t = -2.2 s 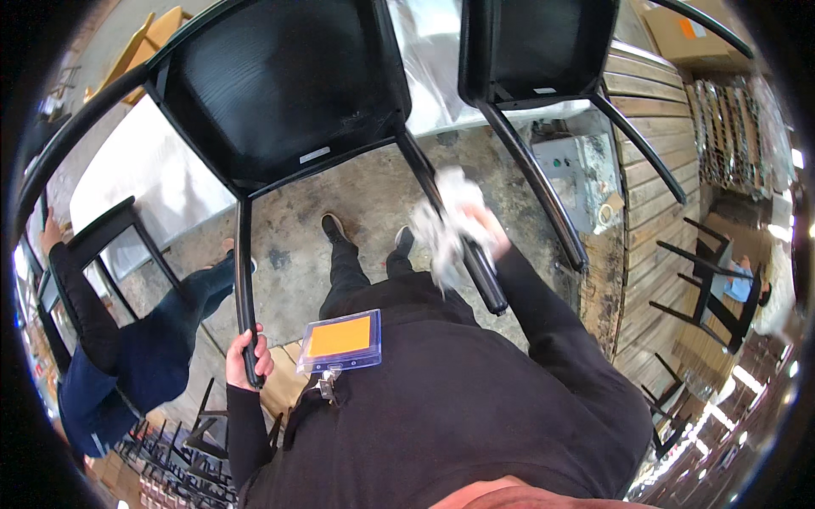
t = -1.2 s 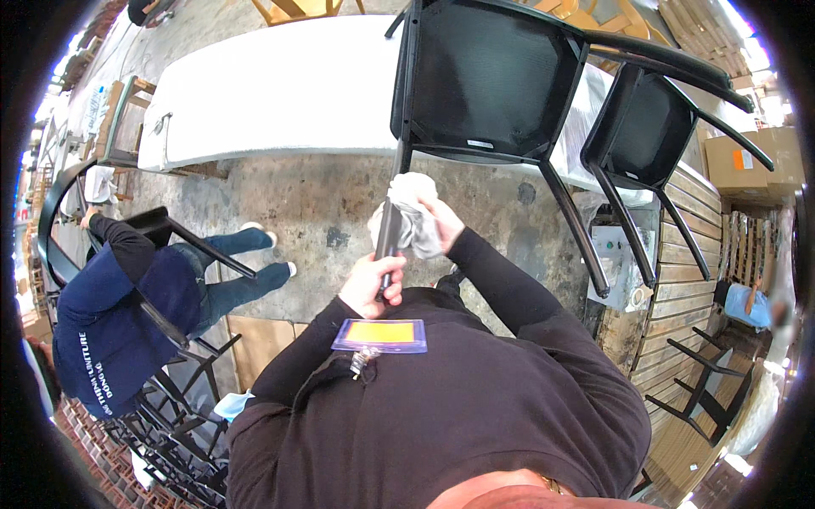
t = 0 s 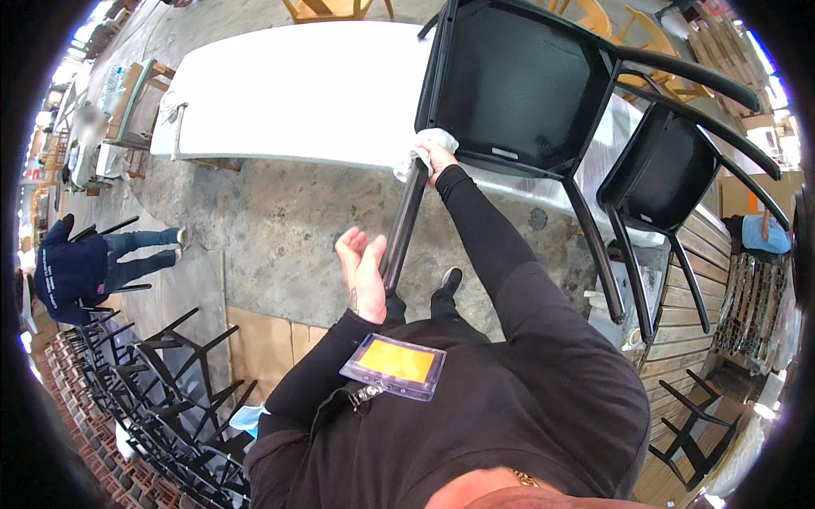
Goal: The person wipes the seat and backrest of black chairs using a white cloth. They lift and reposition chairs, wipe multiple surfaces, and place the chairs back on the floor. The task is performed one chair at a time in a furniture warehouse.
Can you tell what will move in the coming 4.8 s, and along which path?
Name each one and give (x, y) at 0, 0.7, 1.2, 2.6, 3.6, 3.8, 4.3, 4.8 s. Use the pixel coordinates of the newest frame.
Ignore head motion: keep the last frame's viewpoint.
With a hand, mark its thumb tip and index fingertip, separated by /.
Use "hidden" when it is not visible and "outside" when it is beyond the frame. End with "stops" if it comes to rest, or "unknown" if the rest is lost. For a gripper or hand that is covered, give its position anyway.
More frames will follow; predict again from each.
white cloth: (427, 148) (411, 181) (526, 36) (606, 91) (752, 114) (732, 94) (733, 95) (627, 107)
black wooden chair: (522, 87) (522, 87) (522, 87) (517, 69) (535, 76) (536, 72) (530, 73) (526, 75)
left hand: (378, 238)/(361, 228) (331, 244)/(330, 225) (343, 177)/(341, 164) outside outside outside unknown
right hand: (414, 136)/(408, 141) (407, 171)/(398, 174) (500, 78)/(521, 18) (610, 88)/(594, 75) (715, 97)/(718, 66) (702, 77)/(715, 71) (717, 95)/(729, 83) (602, 86)/(605, 78)

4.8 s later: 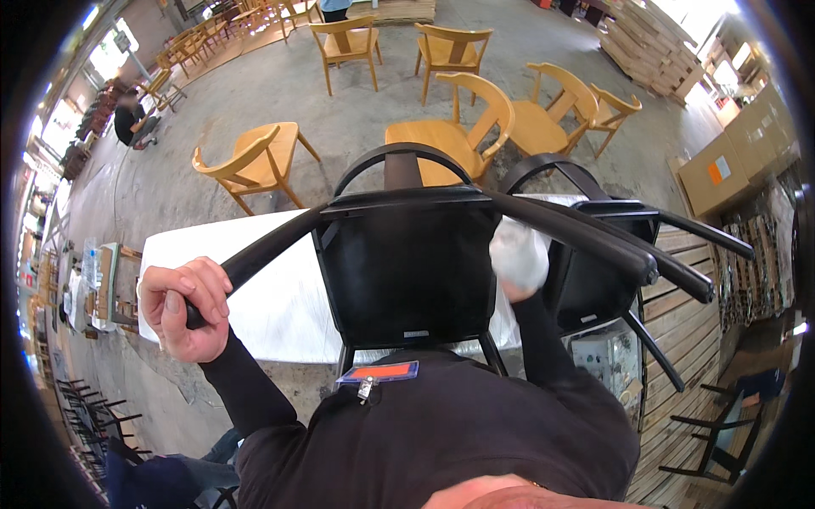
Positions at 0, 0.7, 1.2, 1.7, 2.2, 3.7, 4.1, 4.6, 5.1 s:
white cloth: (520, 252) (416, 197) (340, 205) (345, 201) (363, 202) (349, 289) (328, 342) (316, 304) (349, 236)
black wooden chair: (407, 267) (386, 268) (384, 261) (379, 257) (383, 257) (388, 268) (364, 279) (380, 294) (418, 296)
left hand: (169, 297)/(184, 290) (169, 306)/(186, 297) (170, 312)/(187, 296) (175, 314)/(190, 296) (171, 316)/(186, 298) (171, 302)/(192, 294) (200, 289)/(213, 287) (174, 275)/(201, 273) (151, 283)/(181, 281)
right hand: (486, 245)/(490, 229) (392, 215)/(413, 200) (297, 206)/(328, 206) (298, 211)/(338, 214) (314, 210)/(347, 209) (323, 319)/(309, 311) (351, 346)/(353, 341) (330, 319)/(335, 315) (341, 259)/(363, 222)

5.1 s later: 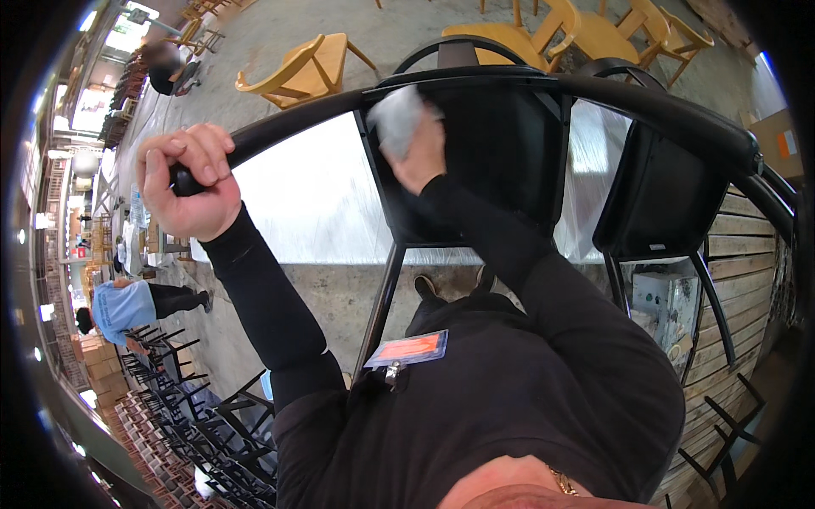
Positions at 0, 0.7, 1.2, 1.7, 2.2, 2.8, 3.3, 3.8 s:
white cloth: (399, 118) (422, 184) (470, 186) (477, 203) (443, 220) (451, 218) (453, 219) (532, 144)
black wooden chair: (469, 159) (436, 172) (426, 169) (440, 171) (436, 172) (436, 170) (442, 165) (462, 168)
right hand: (390, 144)/(413, 103) (418, 240)/(419, 209) (458, 234)/(459, 205) (472, 240)/(472, 220) (415, 246)/(419, 219) (419, 237)/(433, 230) (416, 242)/(430, 235) (532, 163)/(537, 151)

